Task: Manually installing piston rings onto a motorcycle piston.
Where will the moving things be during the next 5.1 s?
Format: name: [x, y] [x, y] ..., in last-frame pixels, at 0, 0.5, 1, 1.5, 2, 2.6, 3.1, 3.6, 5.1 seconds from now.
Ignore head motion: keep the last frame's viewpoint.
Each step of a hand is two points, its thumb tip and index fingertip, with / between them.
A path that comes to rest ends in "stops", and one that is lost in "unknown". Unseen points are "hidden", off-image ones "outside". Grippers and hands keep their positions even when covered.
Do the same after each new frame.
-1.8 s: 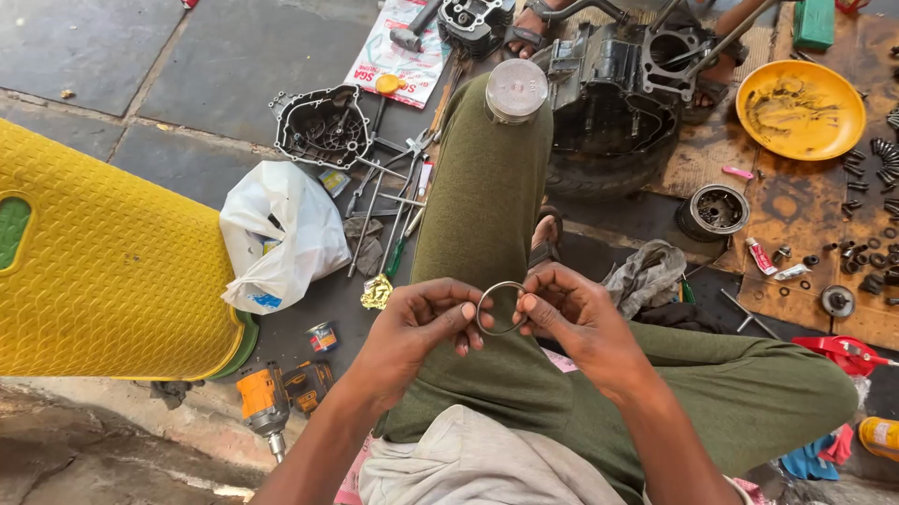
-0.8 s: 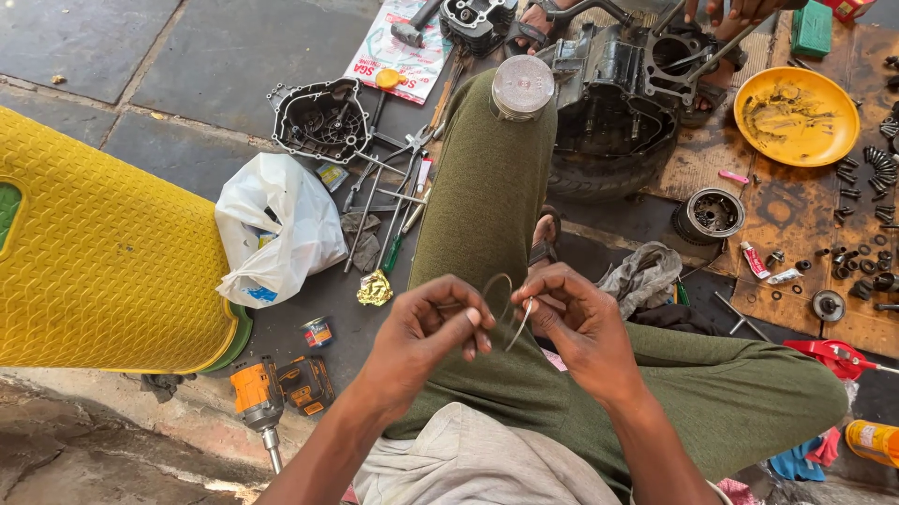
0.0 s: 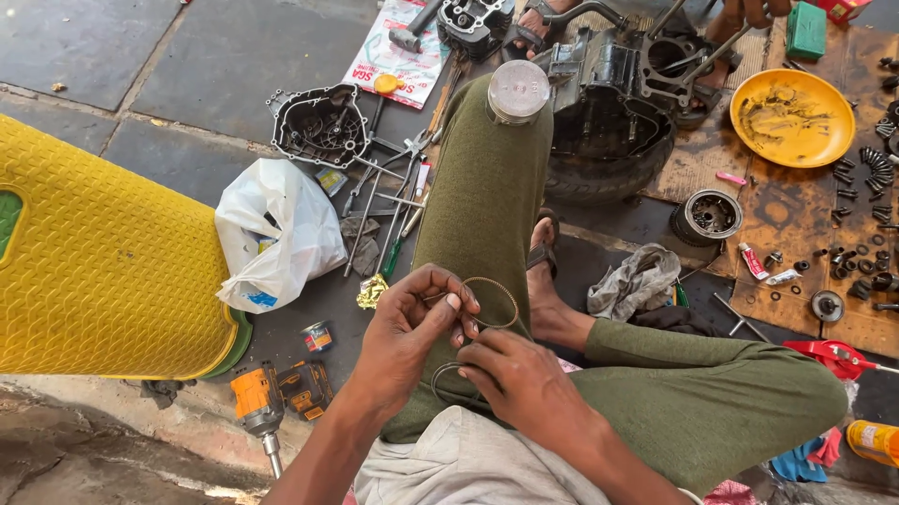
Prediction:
silver motorcycle piston: [517, 93] [517, 93] [517, 93] [517, 93] [517, 93] [514, 122] [528, 214] [555, 271] [554, 303]
thin bronze-colored piston ring: [489, 303] [496, 306] [525, 317] [526, 318] [517, 315] [525, 312] [554, 313] hidden hidden
left hand: [457, 298]/[464, 300] [472, 303]/[481, 303] [510, 323]/[516, 307] [511, 324]/[516, 304] [486, 189]/[457, 129] [519, 151]/[499, 83] [523, 241]/[497, 172] [541, 295]/[521, 224] [541, 334]/[560, 248]
right hand: [462, 375]/[463, 360] [524, 325]/[527, 310] [535, 327]/[546, 311] [545, 328]/[550, 314] [542, 330]/[544, 316] [543, 332]/[543, 318] [562, 325]/[567, 310] [569, 317]/[573, 303] [577, 320]/[581, 302]

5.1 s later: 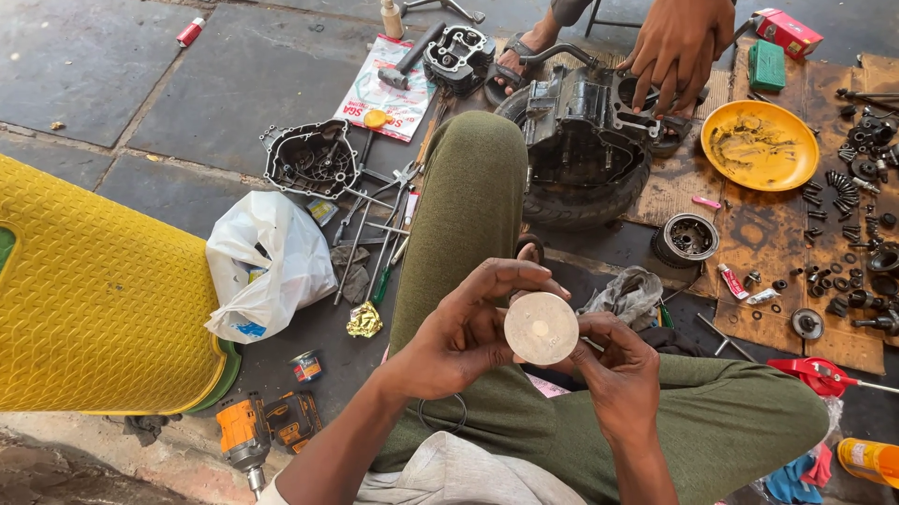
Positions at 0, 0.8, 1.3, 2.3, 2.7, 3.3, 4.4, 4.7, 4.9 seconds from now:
silver motorcycle piston: [541, 328] [563, 365] [550, 358] [541, 323] [543, 324] [540, 325] [540, 328] [542, 339] [558, 360]
thin bronze-colored piston ring: hidden [558, 305] hidden hidden hidden [554, 314] [556, 323] [558, 333] hidden
left hand: [530, 358]/[546, 276] [538, 394]/[555, 317] [525, 382]/[527, 325] [495, 302]/[534, 297] [498, 305]/[531, 306] [550, 368]/[531, 304] [550, 362]/[537, 300] [550, 374]/[545, 312] [562, 398]/[567, 333]
right hand: [565, 344]/[569, 327] [586, 329]/[595, 324] [579, 336]/[587, 329] [573, 354]/[584, 347] [568, 356]/[575, 343] [563, 362]/[572, 346] [561, 366]/[572, 353] [584, 372]/[595, 359] [594, 352]/[598, 317]

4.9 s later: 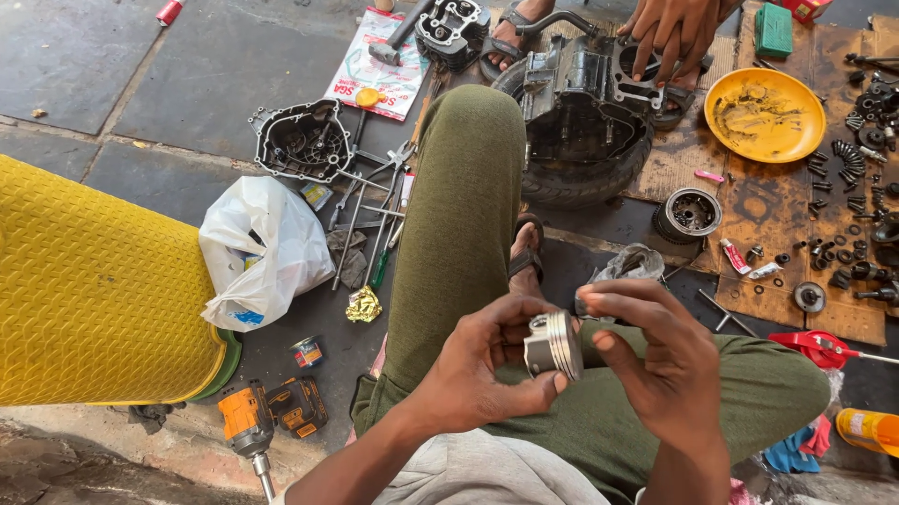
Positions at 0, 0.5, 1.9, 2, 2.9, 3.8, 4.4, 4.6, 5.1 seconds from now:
silver motorcycle piston: [553, 346] [552, 345] [567, 376] [568, 374] [527, 291] [470, 102] [482, 112] stops
thin silver piston ring: hidden hidden hidden hidden hidden hidden [463, 387] [471, 388] [489, 367]
left hand: [558, 384]/[563, 317] [552, 366]/[559, 312] [554, 406]/[583, 340] [556, 406]/[580, 336] [525, 346]/[534, 247] [493, 139]/[429, 66] [505, 152]/[438, 69] [499, 158]/[416, 65] [415, 279]/[414, 276]
right hand: [591, 336]/[595, 299] [595, 326]/[597, 313] [609, 361]/[600, 342] [613, 370]/[604, 340] [543, 336]/[545, 254] [460, 403]/[472, 383] [481, 377]/[480, 364] [488, 377]/[485, 365] [508, 355]/[503, 344]

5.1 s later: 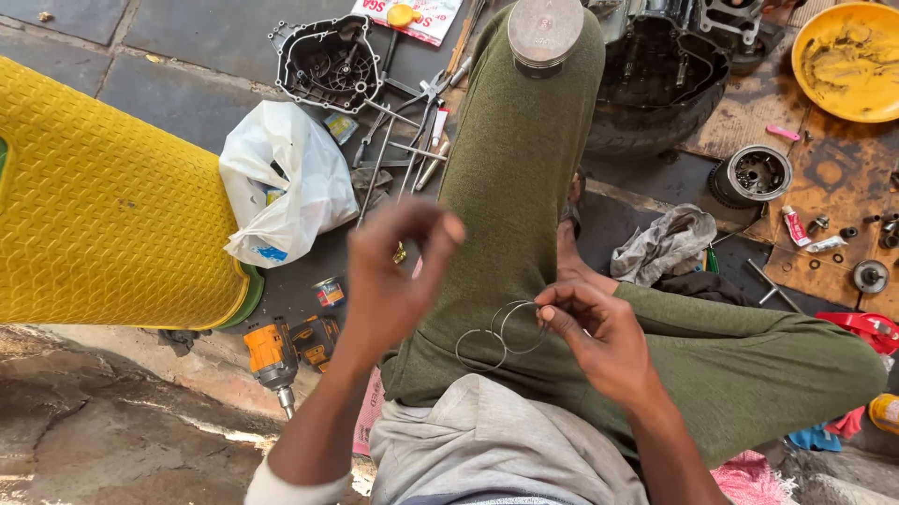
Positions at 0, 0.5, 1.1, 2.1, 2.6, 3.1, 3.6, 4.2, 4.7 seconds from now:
bunch of dark piston rings: [480, 351] [485, 346] [481, 350] [700, 432] [718, 432] hidden hidden hidden hidden
thin silver piston ring: [521, 327] [523, 319] [543, 321] [854, 337] [773, 326] [584, 323] [572, 325] [570, 334] [584, 325]
left hand: [457, 230]/[454, 226] [502, 325]/[499, 326] [457, 345]/[455, 342] [690, 410]/[683, 398] [706, 361]/[690, 354] [558, 315]/[566, 318] [537, 326]/[544, 340] [551, 349]/[557, 354] [563, 361]/[569, 353]
right hand: [543, 316]/[537, 305] [550, 311]/[546, 303] [559, 309]/[554, 306] outside [816, 330]/[820, 320] [615, 326]/[614, 309] [598, 328]/[596, 311] [597, 328]/[599, 313] [588, 345]/[581, 333]

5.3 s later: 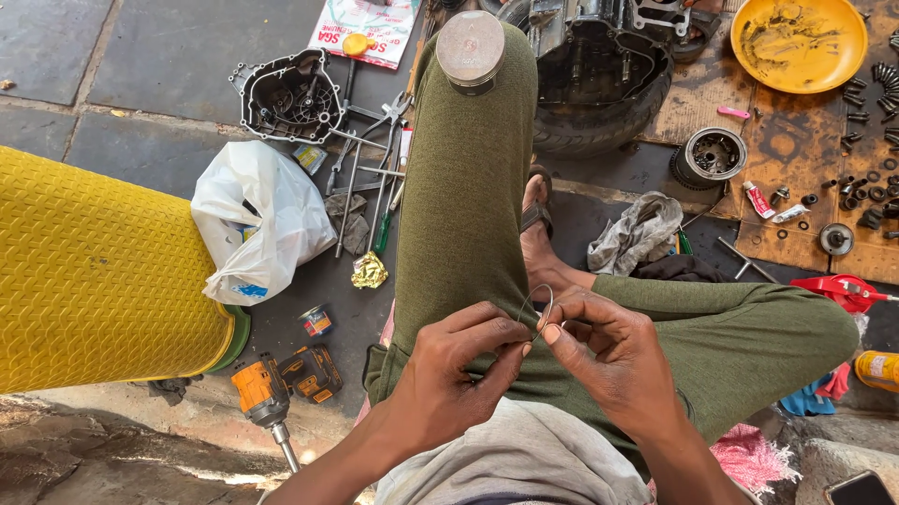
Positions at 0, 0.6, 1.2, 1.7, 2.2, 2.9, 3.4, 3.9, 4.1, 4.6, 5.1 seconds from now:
thin silver piston ring: [538, 309] [545, 313] [545, 317] [549, 316] [539, 312] [531, 303] [536, 300] [523, 296] [540, 309] [515, 301] [519, 297]
left hand: [522, 352]/[530, 338] [529, 348]/[530, 335] [522, 346]/[529, 339] [528, 348]/[531, 342] [526, 336]/[526, 324] [519, 330]/[517, 329] [525, 334]/[526, 329] [528, 339]/[526, 328] [527, 338]/[525, 324] [526, 342]/[523, 327] [527, 349]/[528, 326]
right hand: [548, 336]/[544, 328] [546, 335]/[543, 328] [543, 341]/[539, 336] [548, 337]/[547, 335] [538, 357]/[533, 336] [543, 330]/[537, 317] stops

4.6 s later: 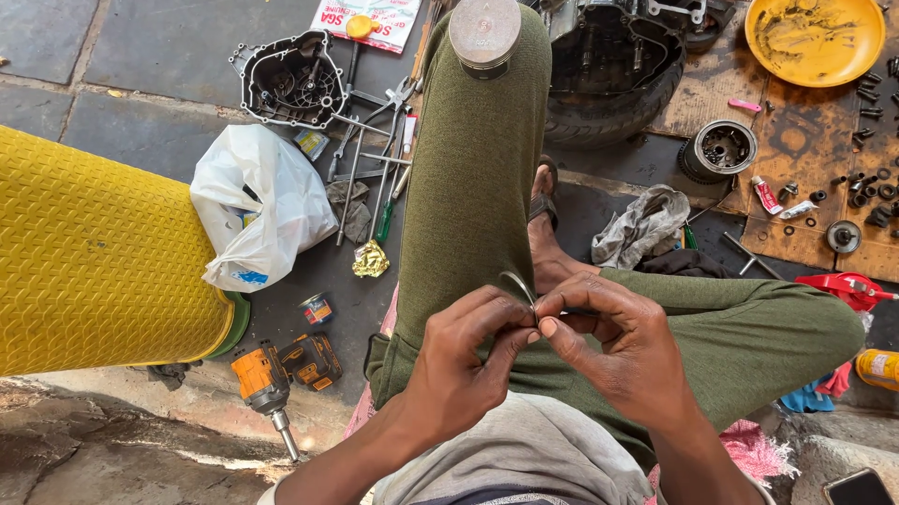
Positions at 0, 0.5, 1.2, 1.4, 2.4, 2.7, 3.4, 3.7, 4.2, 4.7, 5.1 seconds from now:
left hand: [532, 336]/[530, 320] [533, 344]/[535, 321] [519, 361]/[541, 312] [517, 359]/[543, 316] [528, 337]/[525, 324] [527, 337]/[527, 322] [526, 343]/[531, 326] [525, 342]/[533, 324] [523, 342]/[530, 323] stops

